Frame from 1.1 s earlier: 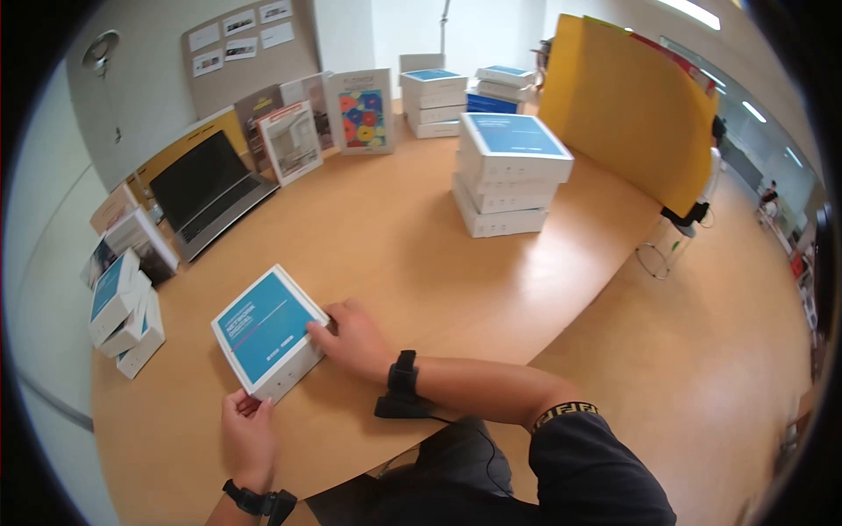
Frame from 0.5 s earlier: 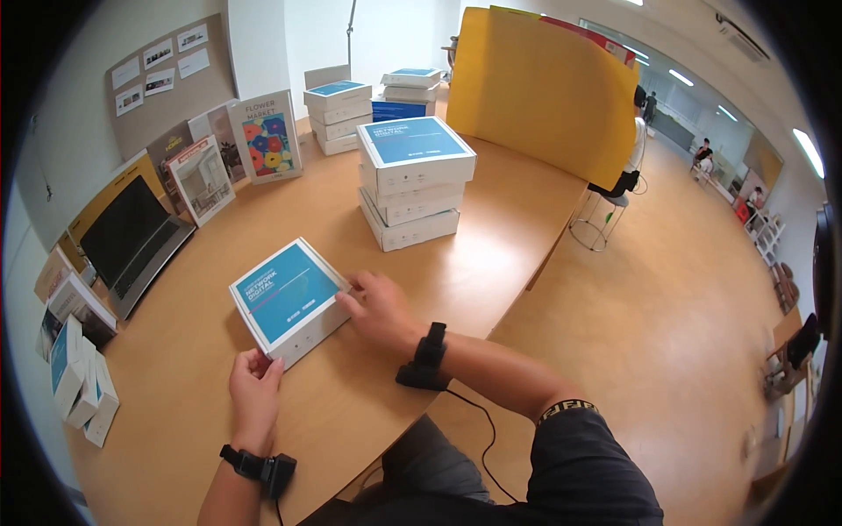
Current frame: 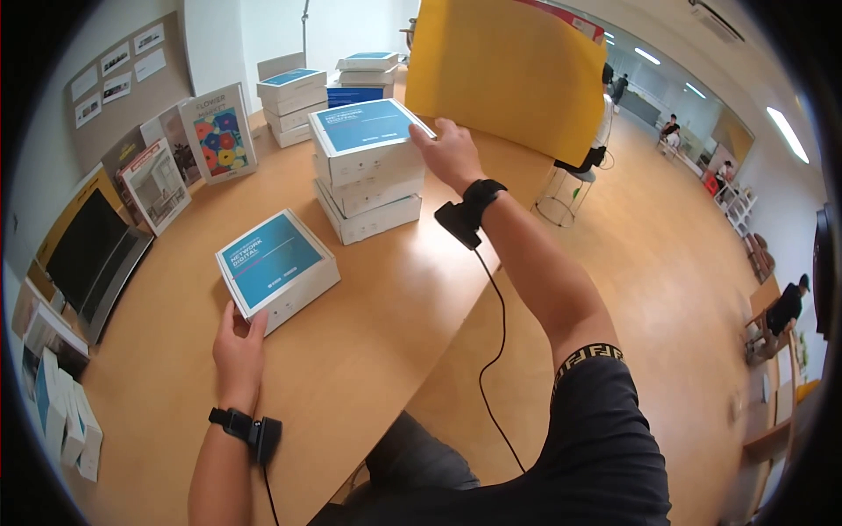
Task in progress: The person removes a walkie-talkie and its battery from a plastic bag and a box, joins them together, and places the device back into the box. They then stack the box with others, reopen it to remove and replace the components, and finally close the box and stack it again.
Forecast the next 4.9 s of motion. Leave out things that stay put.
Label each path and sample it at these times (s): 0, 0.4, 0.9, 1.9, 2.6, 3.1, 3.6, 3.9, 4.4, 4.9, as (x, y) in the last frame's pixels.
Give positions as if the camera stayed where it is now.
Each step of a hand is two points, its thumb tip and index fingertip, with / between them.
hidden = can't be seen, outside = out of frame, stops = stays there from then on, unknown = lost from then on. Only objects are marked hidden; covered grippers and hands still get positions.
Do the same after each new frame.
white box with teal lid: (276, 268) (281, 263) (277, 266) (268, 280) (295, 300) (301, 288) (304, 288) (304, 289) (279, 296) (219, 380)
white box with teal lid: (370, 137) (368, 137) (363, 138) (297, 192) (278, 249) (283, 241) (285, 240) (283, 241) (252, 252) (191, 331)
stack of white and teal boxes: (372, 205) (372, 205) (372, 205) (372, 205) (372, 205) (372, 205) (368, 170) (368, 170) (345, 195) (287, 268)
left hand: (257, 314)/(245, 301) (266, 293)/(249, 284) (273, 296)/(243, 281) (240, 295)/(246, 291) (264, 301)/(233, 272) (281, 303)/(240, 273) (292, 310)/(243, 273) (289, 309)/(243, 273) (266, 306)/(234, 275) (201, 410)/(176, 365)
right hand: (415, 128)/(432, 126) (404, 131)/(412, 145) (408, 130)/(415, 148) (350, 188)/(351, 181) (325, 239)/(337, 241) (441, 187)/(427, 200) (423, 146)/(402, 154) (415, 162)/(395, 172) (361, 177)/(345, 193) (325, 238)/(312, 249)

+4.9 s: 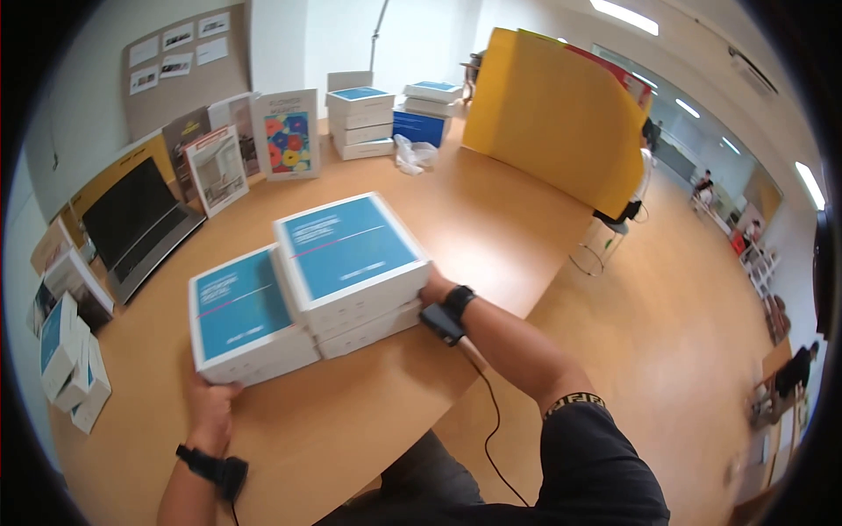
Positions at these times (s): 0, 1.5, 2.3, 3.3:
white box with teal lid: (263, 363) (140, 478) stops
white box with teal lid: (245, 312) (107, 442) stops
stack of white and teal boxes: (353, 272) (159, 393) (156, 387) (156, 387)
left hand: (237, 388)/(218, 341) outside outside outside
right hand: (388, 252)/(371, 260) (193, 350)/(188, 355) (192, 347)/(183, 352) (197, 334)/(189, 335)

